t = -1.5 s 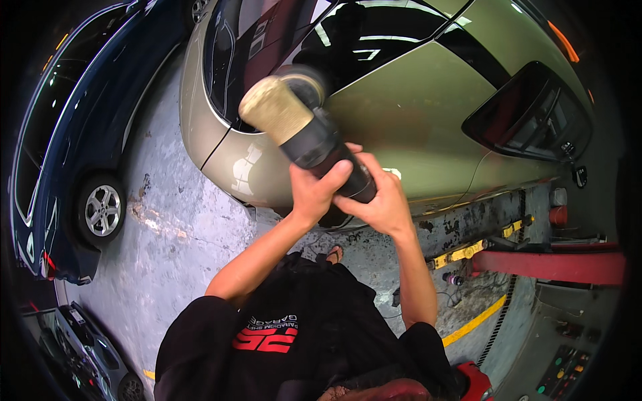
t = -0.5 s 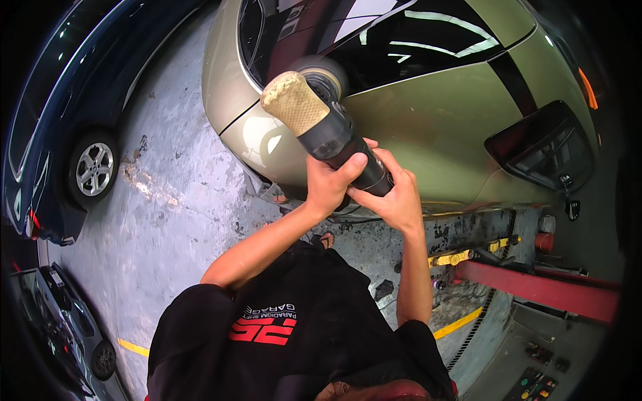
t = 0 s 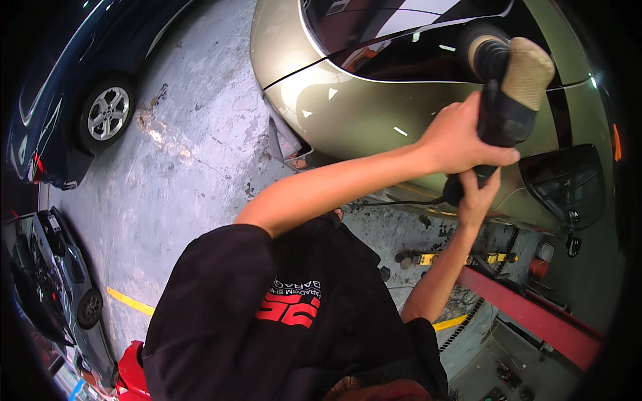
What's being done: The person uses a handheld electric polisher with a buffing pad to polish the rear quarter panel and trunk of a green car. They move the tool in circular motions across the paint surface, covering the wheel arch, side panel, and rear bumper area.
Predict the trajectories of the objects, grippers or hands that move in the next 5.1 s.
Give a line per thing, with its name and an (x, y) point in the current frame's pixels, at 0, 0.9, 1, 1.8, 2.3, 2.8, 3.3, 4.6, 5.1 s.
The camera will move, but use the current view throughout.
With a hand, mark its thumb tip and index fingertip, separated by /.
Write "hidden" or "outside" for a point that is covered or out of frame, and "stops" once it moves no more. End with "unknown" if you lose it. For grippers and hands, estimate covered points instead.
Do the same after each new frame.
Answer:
black corded electric polisher with tan grip: (505, 115) (425, 129) (412, 131) (417, 136) (368, 138) (365, 144) (394, 158) (312, 112) (319, 97)
left hand: (507, 163)/(489, 110) (431, 174)/(420, 130) (419, 173)/(410, 132) (417, 169)/(419, 149) (371, 159)/(383, 131) (368, 162)/(380, 134) (395, 177)/(402, 152) (341, 132)/(333, 132) (341, 114)/(335, 120)
right hand: (459, 161)/(473, 145) (389, 179)/(413, 163) (379, 181)/(403, 164) (391, 188)/(427, 165) (370, 192)/(403, 155) (363, 193)/(397, 156) (379, 207)/(415, 175) (307, 177)/(334, 150) (306, 167)/(333, 141)

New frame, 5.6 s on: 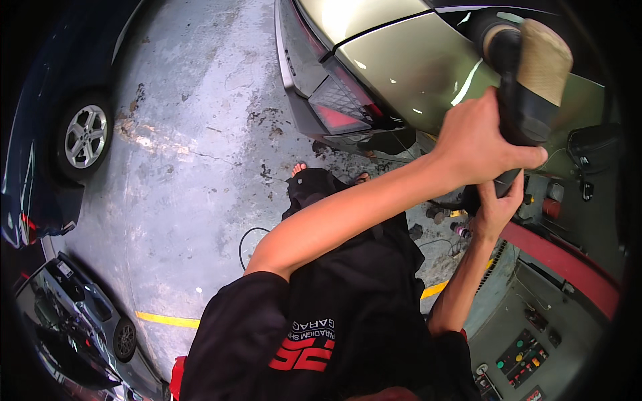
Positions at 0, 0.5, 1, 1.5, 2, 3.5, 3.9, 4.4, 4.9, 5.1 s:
black corded electric polisher with tan grip: (525, 108) (514, 76) (518, 67) (519, 68) (497, 59) (499, 115) (368, 94) (499, 125) (581, 136) (568, 139)
left hand: (537, 156)/(509, 116) (533, 128)/(511, 97) (537, 105)/(519, 92) (537, 114)/(518, 91) (534, 118)/(515, 89) (518, 159)/(494, 116) (413, 124)/(404, 124) (515, 158)/(505, 127) (583, 165)/(576, 130) (570, 168)/(563, 136)
right hand: (478, 169)/(504, 144) (482, 146)/(503, 126) (486, 136)/(505, 121) (481, 134)/(502, 120) (469, 127)/(492, 109) (474, 174)/(481, 139) (388, 185)/(404, 128) (479, 170)/(495, 136) (556, 154)/(562, 135) (544, 164)/(549, 142)

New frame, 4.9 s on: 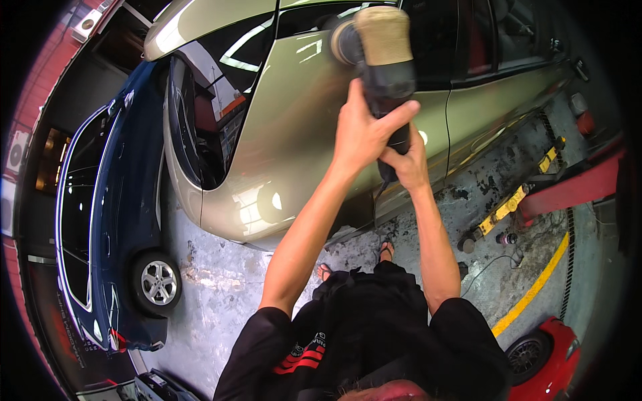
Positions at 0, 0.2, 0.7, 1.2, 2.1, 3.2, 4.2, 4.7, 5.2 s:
black corded electric polisher with tan grip: (387, 84) (400, 100) (443, 149) (378, 200) (251, 288) (152, 383) (109, 330) (110, 337) (107, 339)
left hand: (411, 107)/(378, 88) (423, 126)/(391, 107) (462, 168)/(434, 154) (405, 210)/(397, 202) (258, 306)/(254, 281) (124, 386)/(114, 367) (100, 335)/(101, 319) (103, 340)/(105, 329) (101, 340)/(103, 334)
right hand: (372, 148)/(381, 112) (388, 164)/(394, 129) (427, 195)/(430, 171) (392, 246)/(394, 205) (296, 321)/(285, 292) (413, 329)/(414, 331) outside unknown

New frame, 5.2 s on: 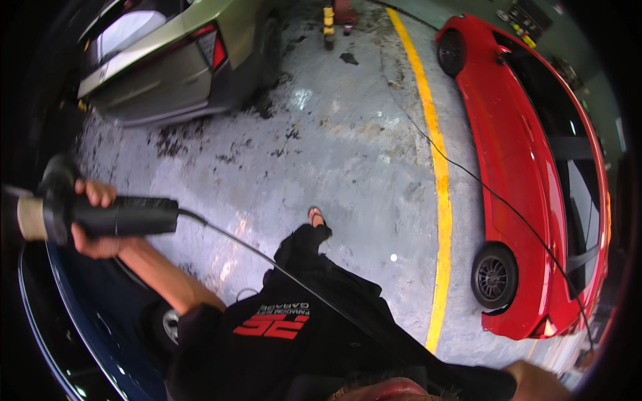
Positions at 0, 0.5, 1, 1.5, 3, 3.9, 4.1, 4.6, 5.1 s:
black corded electric polisher with tan grip: (90, 216) (130, 182) (143, 212) (89, 237) (51, 138) (139, 69) (161, 61) (191, 39) (140, 67)
left hand: (75, 232)/(82, 182) (120, 190)/(139, 149) (145, 228)/(161, 212) (89, 245)/(97, 224) (51, 143)/(55, 133) (118, 76)/(136, 74) (141, 63)/(161, 61) (180, 38)/(193, 43) (139, 64)/(149, 62)
right hand: (588, 325)/(591, 311) (504, 326)/(505, 313) (461, 343)/(471, 320) (610, 134)/(604, 117) (130, 137)/(137, 130) (120, 101)/(131, 89) (146, 90)/(160, 77) (173, 68)/(185, 59) (133, 86)/(149, 77)

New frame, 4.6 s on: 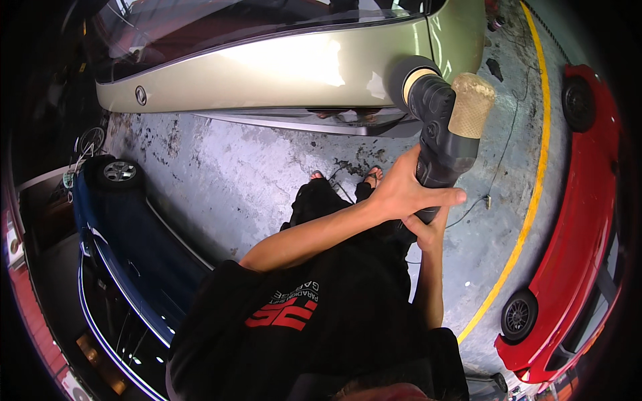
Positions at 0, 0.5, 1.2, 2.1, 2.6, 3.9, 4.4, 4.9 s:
black corded electric polisher with tan grip: (448, 145) (285, 145) (443, 140) (447, 136) (238, 132) (481, 91) (429, 96) (258, 116)
left hand: (462, 201)/(446, 155) (309, 179)/(316, 145) (456, 180)/(440, 148) (459, 177)/(444, 151) (249, 159)/(266, 140) (506, 125)/(488, 109) (462, 134)/(444, 119) (288, 125)/(307, 111)
right hand: (404, 213)/(419, 177) (294, 215)/(315, 172) (436, 197)/(420, 170) (434, 196)/(413, 175) (251, 183)/(269, 156) (493, 154)/(463, 140) (447, 160)/(423, 142) (298, 182)/(315, 148)

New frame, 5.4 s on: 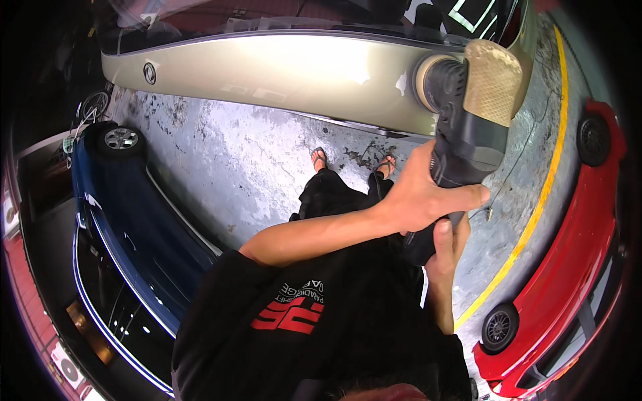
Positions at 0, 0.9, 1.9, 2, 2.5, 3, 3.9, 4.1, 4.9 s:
black corded electric polisher with tan grip: (467, 145) (284, 119) (186, 108) (223, 105) (246, 102) (206, 93) (237, 104) (202, 96) (227, 102)
left hand: (481, 196)/(473, 171) (303, 156)/(325, 130) (183, 126)/(220, 108) (216, 134)/(249, 118) (231, 139)/(258, 123) (198, 120)/(226, 110) (215, 138)/(247, 124) (187, 125)/(213, 121) (206, 135)/(240, 124)
right hand: (441, 221)/(442, 183) (290, 195)/(321, 156) (205, 176)/(234, 134) (223, 183)/(257, 139) (219, 175)/(252, 141) (201, 165)/(233, 128) (205, 172)/(239, 146) (183, 162)/(217, 131) (199, 175)/(237, 150)

